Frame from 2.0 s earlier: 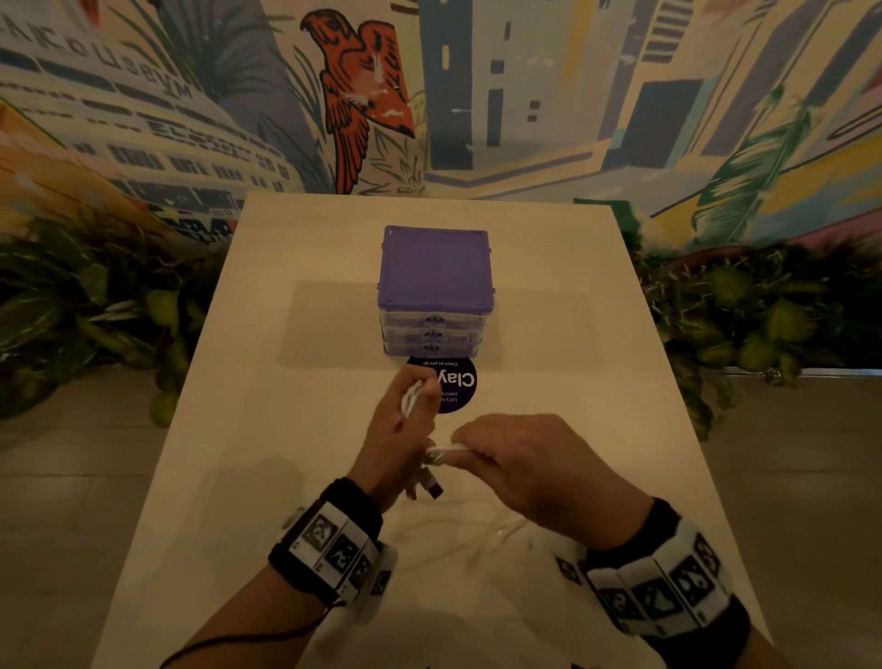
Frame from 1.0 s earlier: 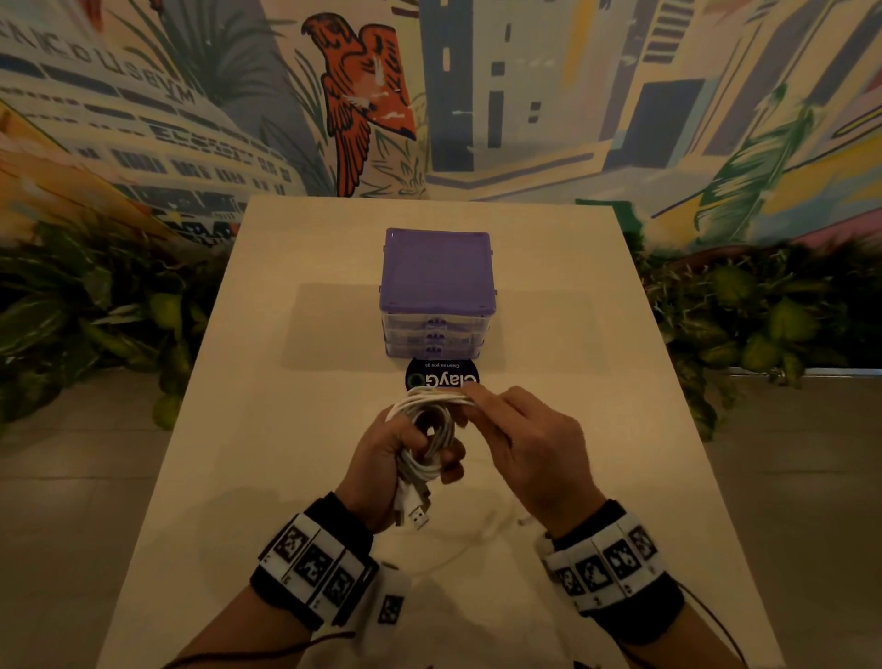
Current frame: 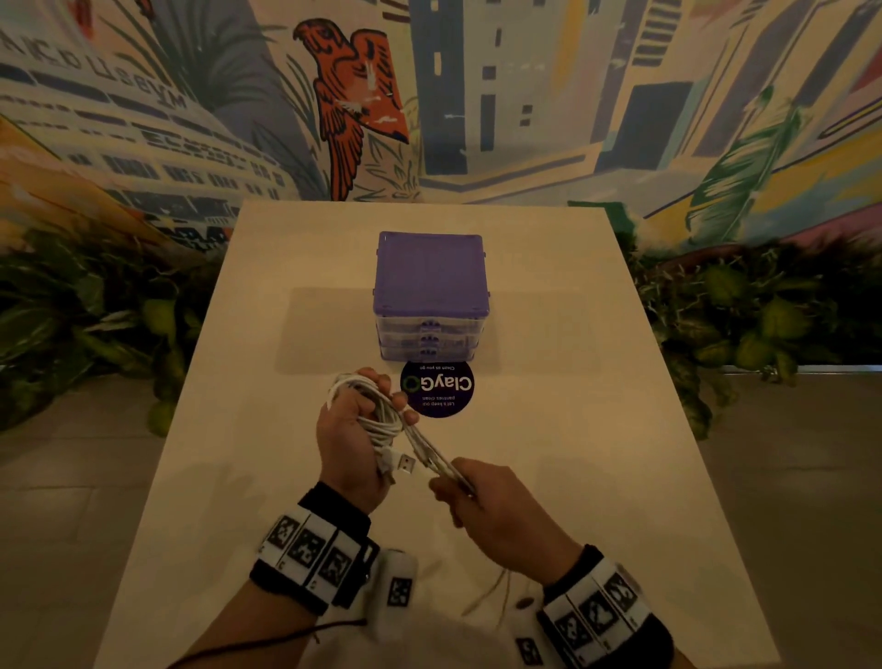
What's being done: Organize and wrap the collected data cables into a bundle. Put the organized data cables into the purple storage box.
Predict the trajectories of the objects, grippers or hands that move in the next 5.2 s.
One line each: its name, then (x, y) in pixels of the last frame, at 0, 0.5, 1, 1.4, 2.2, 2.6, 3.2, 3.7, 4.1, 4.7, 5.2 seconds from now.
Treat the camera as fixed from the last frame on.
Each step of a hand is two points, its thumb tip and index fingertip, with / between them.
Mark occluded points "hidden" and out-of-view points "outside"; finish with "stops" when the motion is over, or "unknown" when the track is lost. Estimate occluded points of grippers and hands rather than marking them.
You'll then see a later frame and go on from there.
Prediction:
bundle of white data cables: (378, 419) (416, 431) (426, 464) (410, 456) (405, 448) (371, 429) (401, 438) (397, 432) (393, 454) (302, 498) (344, 424)
left hand: (375, 403)/(382, 385) (442, 396)/(437, 399) (470, 505)/(467, 440) (422, 478)/(456, 431) (413, 456)/(426, 420) (376, 419)/(379, 394) (411, 411)/(408, 399) (432, 405)/(423, 417) (422, 460)/(420, 435) (327, 490)/(327, 476) (367, 442)/(369, 411)
right hand: (431, 475)/(446, 496) (444, 488)/(456, 490) (431, 441)/(426, 433) (469, 428)/(463, 397) (439, 451)/(440, 461) (448, 489)/(460, 458) (436, 465)/(427, 468) (407, 453)/(412, 444) (409, 499)/(401, 469) (433, 329)/(426, 342) (430, 367)/(422, 368)

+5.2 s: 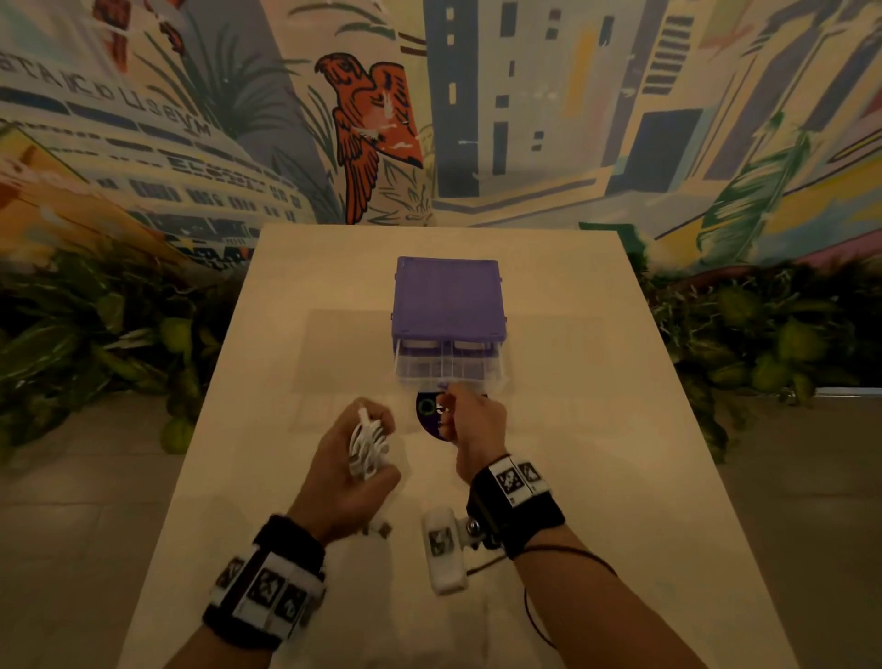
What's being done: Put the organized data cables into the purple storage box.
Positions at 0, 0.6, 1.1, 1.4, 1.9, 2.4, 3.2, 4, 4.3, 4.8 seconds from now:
bundle of white data cables: (367, 452) (474, 373) (473, 377) (476, 380) (478, 382) (479, 371) (450, 360) stops
clear plastic drawer: (449, 364) (463, 381) (466, 380) (465, 378) (463, 377) (466, 368) (453, 367) stops
left hand: (389, 470)/(392, 440) (481, 395)/(483, 352) (472, 399)/(482, 358) (495, 410)/(479, 360) (495, 404)/(496, 330) (501, 396)/(492, 317) (446, 337)/(439, 286) (434, 388)/(438, 357) (431, 377)/(436, 345) (432, 378)/(431, 353)
right hand: (448, 392)/(440, 393) (452, 412)/(438, 421) (452, 409)/(440, 415) (452, 417)/(440, 413) (457, 420)/(439, 421) (456, 422)/(490, 398) (455, 411)/(454, 361) (457, 413)/(453, 362) (457, 411)/(455, 364) (460, 413)/(456, 369)

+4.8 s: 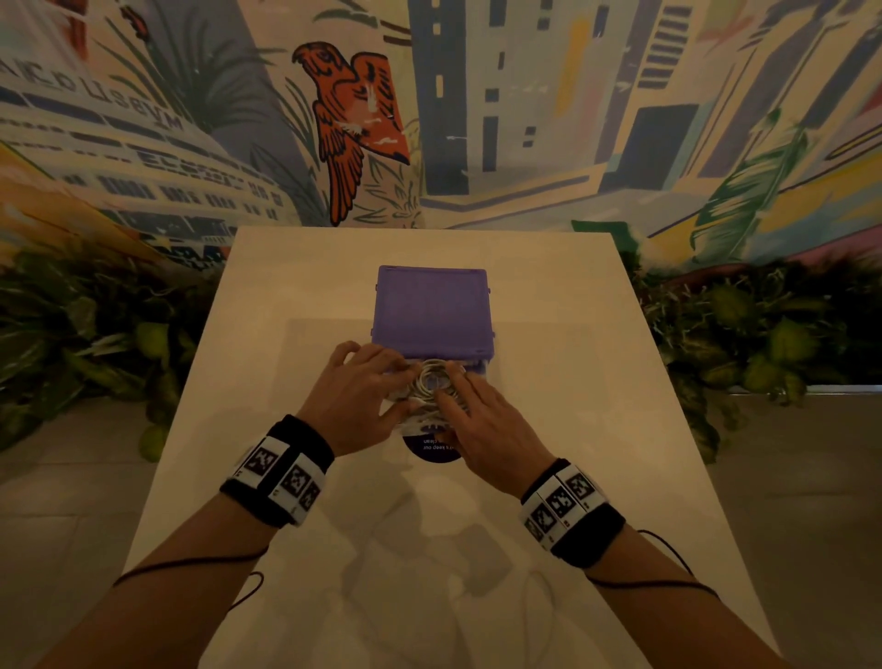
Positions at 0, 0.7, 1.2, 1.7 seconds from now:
clear plastic drawer: (431, 393) (432, 385) (432, 365) (431, 364)
left hand: (415, 403)/(414, 373) (412, 394)/(411, 382) (404, 369)/(408, 364) (392, 368)/(397, 335)
right hand: (445, 437)/(441, 390) (440, 422)/(440, 376) (442, 385)/(448, 371) (485, 371)/(477, 345)

